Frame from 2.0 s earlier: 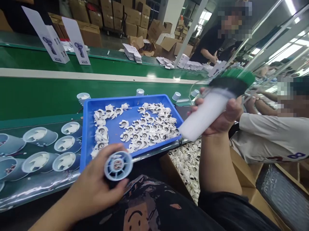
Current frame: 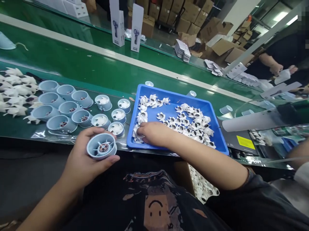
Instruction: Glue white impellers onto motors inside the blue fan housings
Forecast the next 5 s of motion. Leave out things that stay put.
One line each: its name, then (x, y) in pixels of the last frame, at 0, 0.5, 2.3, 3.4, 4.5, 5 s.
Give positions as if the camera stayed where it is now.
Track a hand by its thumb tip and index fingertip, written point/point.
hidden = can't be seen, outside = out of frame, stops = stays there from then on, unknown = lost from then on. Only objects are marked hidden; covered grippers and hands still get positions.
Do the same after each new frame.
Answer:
light blue fan housing: (102, 147) (119, 149) hidden hidden hidden hidden
white impeller: (139, 133) (143, 128) hidden hidden hidden hidden
left hand: (117, 152)/(105, 133) (128, 155)/(124, 135) (222, 179)/(221, 173) (208, 181)/(207, 172) (217, 191)/(210, 179) (217, 188)/(209, 179)
right hand: (144, 137)/(140, 137) (145, 132)/(140, 128) (219, 190)/(226, 193) (211, 192)/(220, 191) (211, 190)/(213, 191) (211, 189)/(214, 190)

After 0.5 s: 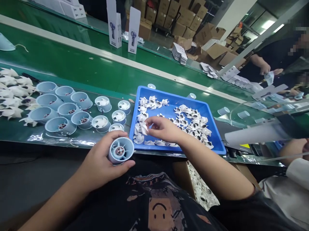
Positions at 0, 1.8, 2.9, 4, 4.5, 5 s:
handful of white impellers: hidden hidden (208, 188) (210, 190) (211, 191) (233, 191)
left hand: (130, 156)/(126, 135) (220, 178)/(219, 172) (207, 181)/(206, 171) (216, 190)/(208, 178) (216, 187)/(207, 179) (236, 191)/(230, 181)
right hand: (146, 133)/(141, 129) (218, 190)/(224, 192) (209, 191)/(218, 190) (209, 190)/(212, 191) (210, 188)/(212, 190) (224, 190)/(232, 190)

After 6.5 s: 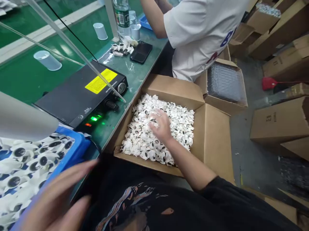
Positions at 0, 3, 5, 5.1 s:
right hand: (145, 125)/(145, 118) (154, 139)/(162, 131) (143, 137)/(142, 131) (162, 131)/(166, 124)

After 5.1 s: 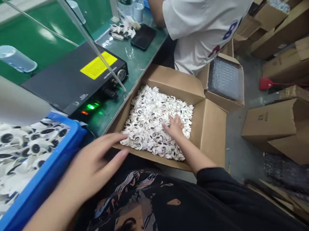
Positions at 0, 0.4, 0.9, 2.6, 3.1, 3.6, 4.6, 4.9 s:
handful of white impellers: hidden (157, 144) (157, 144) (161, 148) (160, 147) (161, 145) (160, 131) (162, 117)
right hand: (161, 124)/(164, 118) (160, 148)/(164, 138) (161, 150)/(167, 139) (165, 143)/(164, 141) (168, 141)/(166, 140) (165, 143)/(166, 138) (155, 132)/(164, 120) (158, 125)/(168, 109)

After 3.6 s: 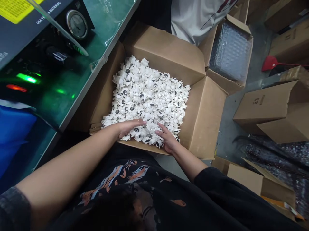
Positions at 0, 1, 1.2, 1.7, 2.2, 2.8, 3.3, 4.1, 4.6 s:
handful of white impellers: (149, 132) (144, 116) (143, 96) hidden hidden hidden hidden hidden hidden
left hand: (147, 120)/(144, 123) (147, 106)/(141, 104) (148, 91)/(141, 84) unknown
right hand: (154, 129)/(156, 123) (139, 117)/(153, 102) (138, 108)/(155, 86) unknown

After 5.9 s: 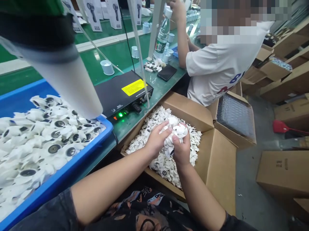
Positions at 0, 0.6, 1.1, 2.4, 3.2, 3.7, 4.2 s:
white glue dispenser with green cap: (60, 71) (60, 71) (60, 71) (12, 74) hidden hidden hidden
left hand: (172, 128)/(170, 122) (118, 139)/(120, 124) unknown
right hand: (172, 135)/(178, 125) (121, 154)/(135, 123) (14, 177)/(19, 131) unknown

